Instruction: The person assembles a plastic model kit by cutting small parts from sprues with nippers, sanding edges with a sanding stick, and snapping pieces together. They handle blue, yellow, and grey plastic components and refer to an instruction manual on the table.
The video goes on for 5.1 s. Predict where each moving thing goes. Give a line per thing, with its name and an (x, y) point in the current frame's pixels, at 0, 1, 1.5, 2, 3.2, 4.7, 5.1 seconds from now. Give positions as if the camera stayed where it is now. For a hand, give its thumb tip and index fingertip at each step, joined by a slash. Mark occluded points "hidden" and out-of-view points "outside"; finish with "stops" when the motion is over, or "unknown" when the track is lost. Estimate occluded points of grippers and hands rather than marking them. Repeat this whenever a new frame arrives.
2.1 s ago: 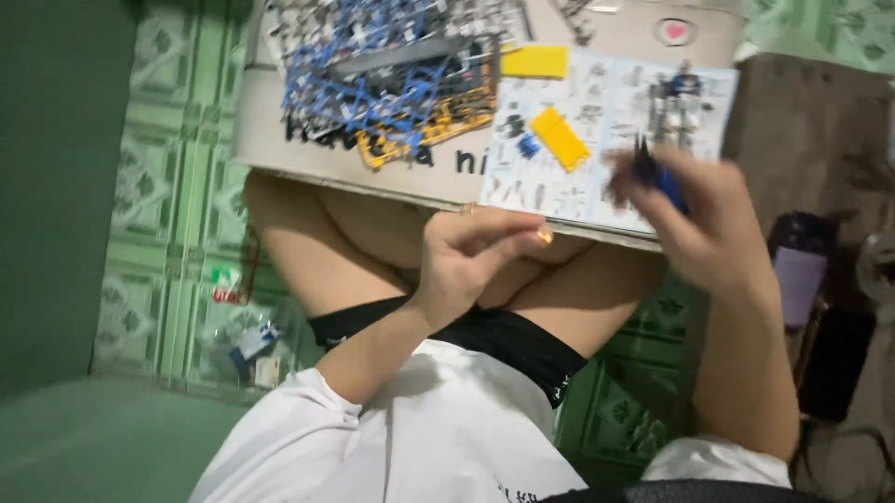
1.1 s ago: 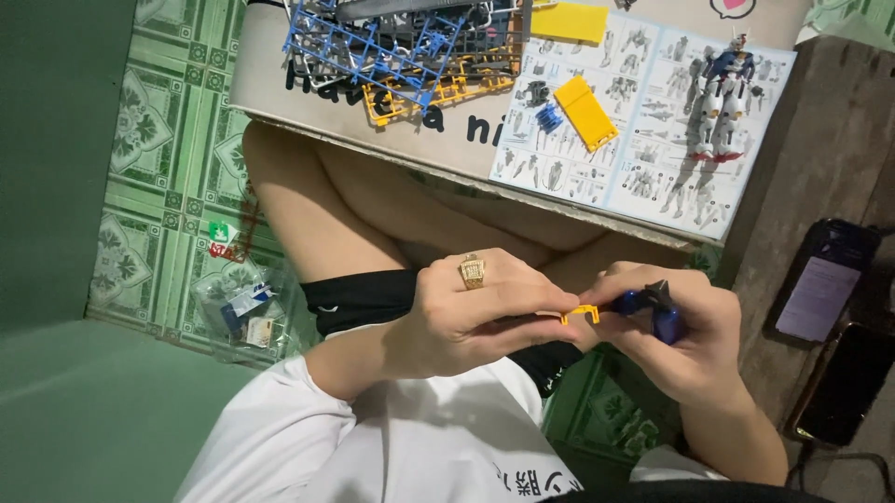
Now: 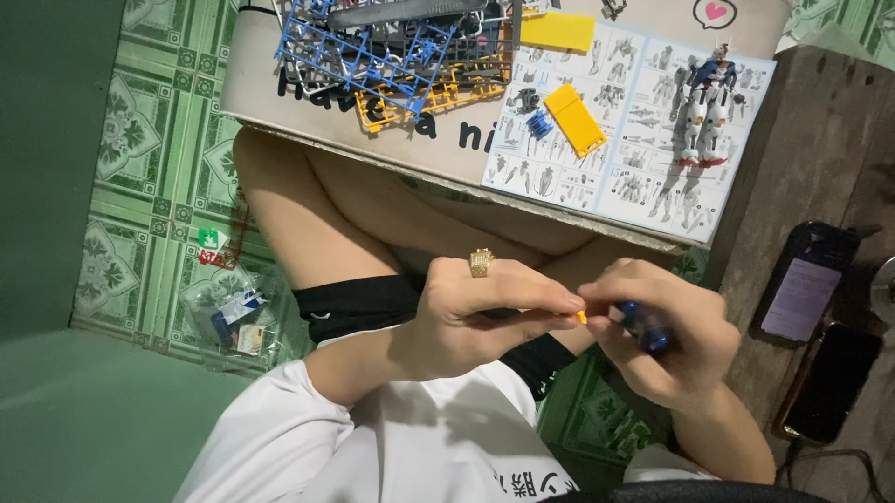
blue-handled nippers: (640, 323) (623, 335) (622, 334) (629, 346) (625, 350) (673, 389) (666, 386)
small yellow plastic part: (580, 317) (580, 326) (579, 331) (580, 341) (584, 354) (620, 435) (617, 427)
left hand: (563, 326)/(571, 308) (552, 329)/(564, 324) (553, 336)/(563, 324) (559, 345)/(567, 334) (570, 357)/(573, 343) (588, 418)/(600, 440) (583, 414)/(597, 436)
right hand: (592, 322)/(591, 290) (603, 308)/(626, 267) (598, 307)/(622, 264) (593, 327)/(624, 271) (587, 329)/(610, 277) (632, 363)/(674, 309) (628, 364)/(669, 305)

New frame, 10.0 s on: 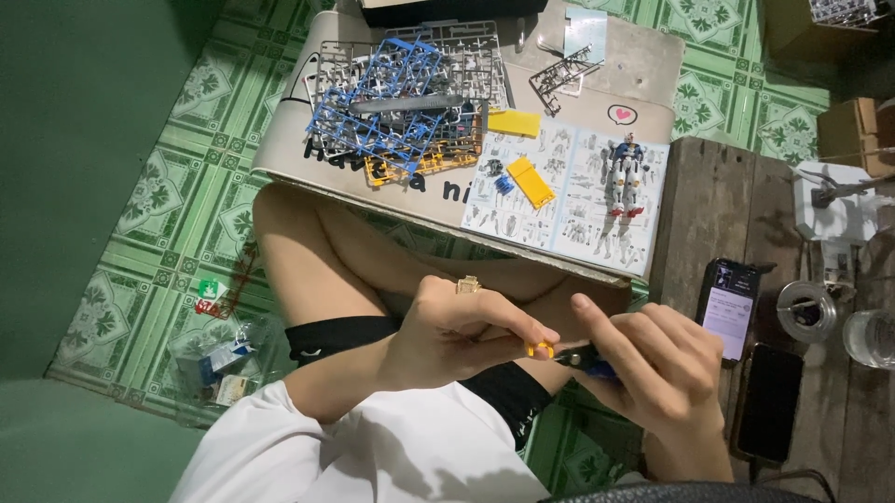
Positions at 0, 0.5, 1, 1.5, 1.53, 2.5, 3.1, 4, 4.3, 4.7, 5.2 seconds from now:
blue-handled nippers: (587, 362) (587, 357) (593, 358) (617, 353) (616, 354) (615, 348) (614, 349) (600, 347) (632, 295) (615, 277) (606, 267)
small yellow plastic part: (540, 348) (537, 346) (539, 347) (534, 344) (534, 344) (534, 337) (535, 340) (534, 323) hidden hidden hidden
left hand: (532, 354)/(535, 343) (530, 349)/(535, 339) (534, 349)/(544, 337) (531, 353)/(529, 335) (530, 353)/(528, 335) (529, 358)/(527, 334) (531, 356)/(534, 334) (526, 339)/(536, 313) (485, 210)/(490, 199) (478, 203)/(483, 195) (486, 188)/(482, 174)
right hand: (562, 343)/(582, 297) (561, 345)/(579, 293) (570, 340)/(584, 292) (590, 335)/(606, 285) (591, 335)/(606, 285) (586, 330)/(603, 282) (584, 333)/(602, 281) (577, 329)/(591, 281) (606, 283)/(620, 236) (596, 271)/(607, 224) (590, 266)/(597, 220)

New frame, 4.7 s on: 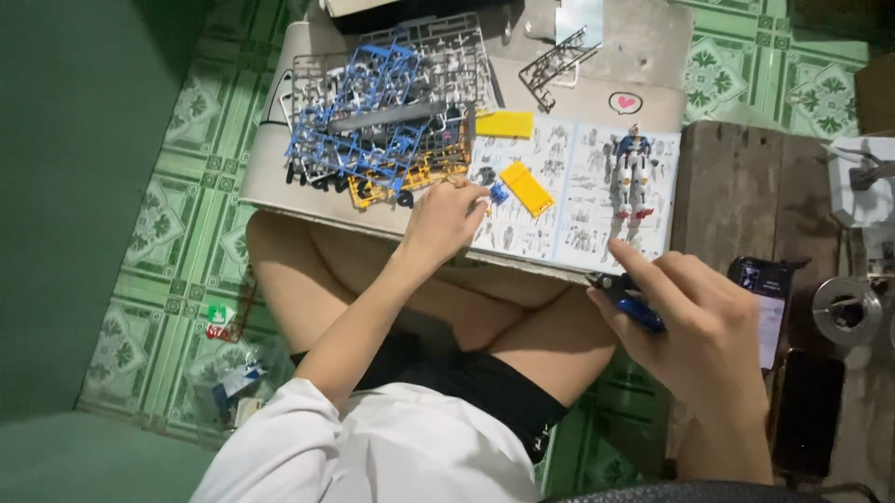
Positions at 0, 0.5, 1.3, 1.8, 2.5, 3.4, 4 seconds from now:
blue-handled nippers: (626, 299) (617, 285) (619, 341) (636, 338) (635, 341) (641, 359) (631, 358)
small dark grey plastic part: (485, 176) (487, 171) (527, 324) (512, 345) (507, 341) (516, 361) (514, 363)
left hand: (479, 203)/(484, 193) (488, 183)/(482, 169) (537, 358)/(547, 312) (524, 382)/(534, 333) (528, 377)/(533, 321) (519, 393)/(553, 347) (520, 392)/(550, 348)
right hand: (606, 291)/(615, 240) (599, 282)/(605, 233) (597, 336)/(598, 276) (607, 339)/(613, 276) (603, 339)/(600, 285) (598, 349)/(604, 305) (591, 347)/(593, 305)

